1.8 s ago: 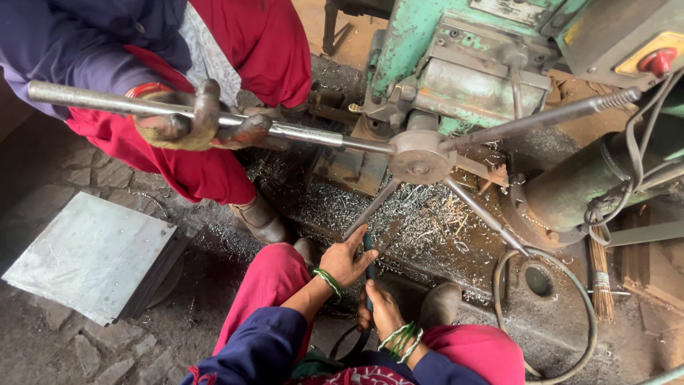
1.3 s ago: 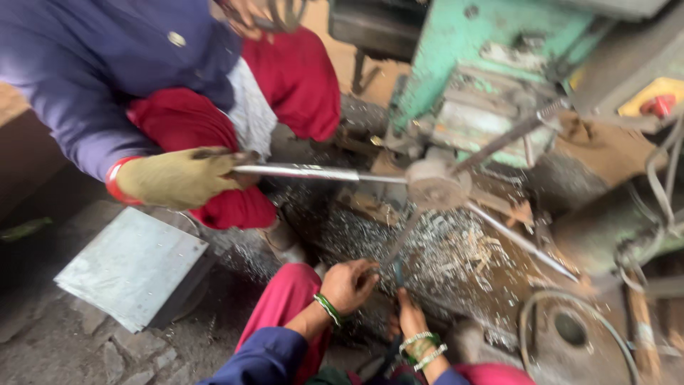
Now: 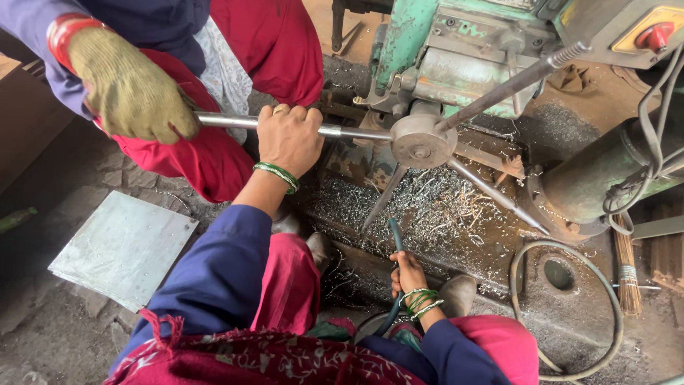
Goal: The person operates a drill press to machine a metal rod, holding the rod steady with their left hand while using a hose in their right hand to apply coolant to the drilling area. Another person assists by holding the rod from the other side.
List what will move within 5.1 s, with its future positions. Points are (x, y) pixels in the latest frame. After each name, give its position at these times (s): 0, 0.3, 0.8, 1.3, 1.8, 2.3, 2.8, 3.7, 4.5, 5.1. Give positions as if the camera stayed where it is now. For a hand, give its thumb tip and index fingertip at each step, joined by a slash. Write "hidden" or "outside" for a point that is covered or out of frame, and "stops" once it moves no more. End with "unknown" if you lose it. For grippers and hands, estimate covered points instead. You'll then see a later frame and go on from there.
shiny steel extension pipe: (246, 123) (251, 133) (259, 140) (247, 133) (243, 107) (238, 139) (232, 140) (231, 153) (232, 159) (244, 153)
blue-green coolant hose: (402, 262) (401, 266) (404, 263) (405, 262) (402, 262) (404, 262) (404, 261) (406, 270) (384, 257) (363, 254)
left hand: (317, 132)/(309, 128) (308, 122)/(305, 123) (319, 126)/(313, 126) (310, 123)/(307, 122) (318, 106)/(314, 106) (315, 152)/(306, 143) (308, 153)/(304, 140) (316, 165)/(308, 150) (318, 169)/(309, 155) (324, 163)/(312, 153)
right hand: (403, 252)/(392, 259) (402, 253)/(391, 260) (404, 251)/(394, 257) (407, 251)/(395, 257) (403, 250)/(392, 256) (405, 250)/(394, 256) (405, 250)/(394, 255) (407, 253)/(396, 259) (383, 261)/(373, 270) (361, 247)/(353, 253)

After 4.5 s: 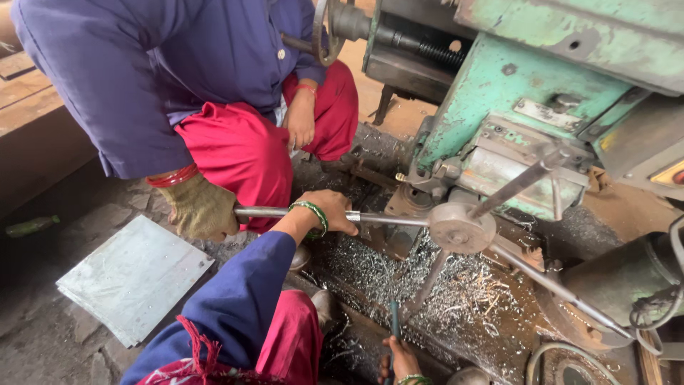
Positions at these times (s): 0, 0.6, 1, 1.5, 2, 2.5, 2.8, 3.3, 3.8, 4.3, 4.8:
shiny steel extension pipe: (280, 213) (291, 215) (288, 213) (298, 214) (298, 216) (296, 217) (293, 217) (292, 219) (293, 222) (291, 225) (297, 220)
blue-green coolant hose: (395, 334) (373, 325) (357, 317) (349, 309) (347, 313) (349, 318) (357, 322) (361, 328) (370, 328) (369, 323) (372, 329)
right hand: (394, 337)/(382, 345) (373, 317)/(364, 322) (365, 304)/(350, 308) (357, 297)/(342, 302) (357, 297)/(341, 302) (359, 302)/(343, 309) (365, 305)/(350, 312) (370, 310)/(355, 318) (375, 311)/(360, 319) stops

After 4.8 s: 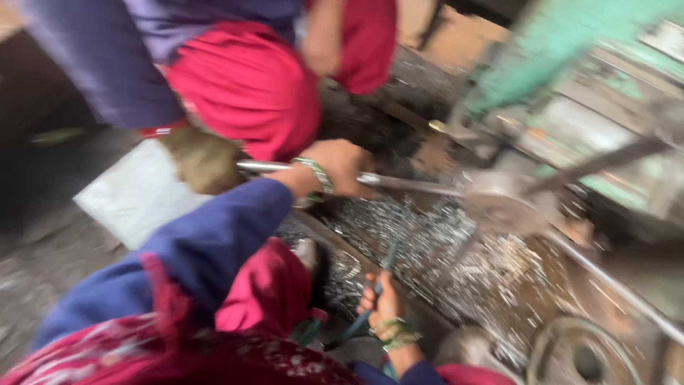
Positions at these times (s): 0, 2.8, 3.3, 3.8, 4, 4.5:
spoked drill press feed wheel: (507, 203) hidden hidden hidden (522, 201) (515, 202)
shiny steel extension pipe: (294, 170) hidden hidden hidden (385, 174) (298, 174)
right hand: (386, 272)/(369, 279) (400, 266)/(380, 272) stops

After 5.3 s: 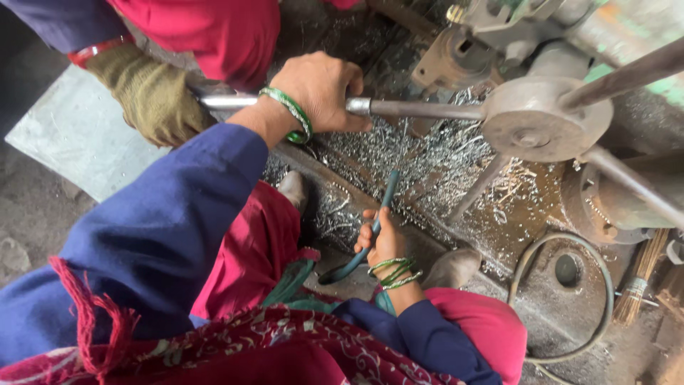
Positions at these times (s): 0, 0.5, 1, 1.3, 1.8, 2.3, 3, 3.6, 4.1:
spoked drill press feed wheel: (545, 118) (538, 122) (533, 121) (532, 124) (529, 125) (527, 128) (522, 132) stops
shiny steel extension pipe: (267, 104) (274, 107) (274, 113) (276, 114) (280, 118) (284, 120) (289, 128) (289, 129) (293, 134)
left hand: (365, 129)/(350, 95) (365, 132)/(350, 97) (365, 136)/(350, 103) (368, 138)/(353, 106) (369, 141)/(353, 109) (371, 143)/(355, 111) (371, 147)/(357, 116) (372, 149)/(357, 119) (373, 151)/(358, 123)

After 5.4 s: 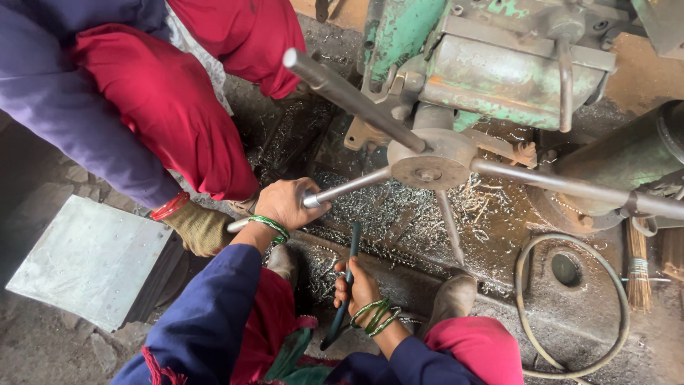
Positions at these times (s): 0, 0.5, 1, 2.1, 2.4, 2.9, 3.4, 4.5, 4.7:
spoked drill press feed wheel: (431, 159) (429, 159) (429, 151) (430, 175) (431, 175) (426, 172) (420, 170) (412, 168) (412, 167)
shiny steel extension pipe: (267, 215) (245, 205) (149, 110) (155, 29) (162, 26) (168, 24) (177, 28) (152, 21) (152, 20)
left hand: (328, 207)/(314, 196) (313, 197)/(300, 181) (278, 137)/(266, 118) (256, 126)/(248, 89) (271, 128)/(268, 91) (295, 142)/(299, 96) (301, 149)/(310, 98) (311, 153)/(323, 104) (312, 154)/(323, 105)
right hand: (355, 258)/(338, 270) (352, 257)/(337, 270) (339, 264)/(331, 276) (348, 258)/(337, 268) stops

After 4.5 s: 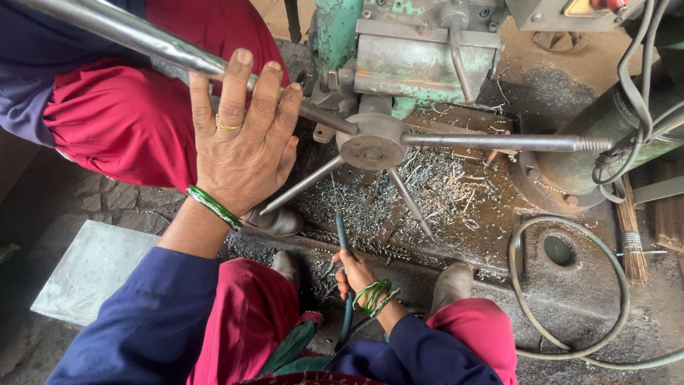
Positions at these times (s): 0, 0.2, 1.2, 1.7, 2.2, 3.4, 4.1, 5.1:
spoked drill press feed wheel: (372, 141) (372, 141) (368, 141) (367, 140) (363, 140) (355, 139) (350, 136) (349, 131)
shiny steel extension pipe: (150, 41) (149, 39) (160, 37) (159, 35) (159, 35) (180, 40) (168, 28) (183, 44)
left hand: (286, 138)/(289, 94) (287, 138)/(289, 95) (295, 140)/(298, 95) (303, 139)/(300, 96) (305, 141)/(300, 99) (304, 143)/(300, 101) (194, 67)/(195, 42) (192, 32)/(194, 26)

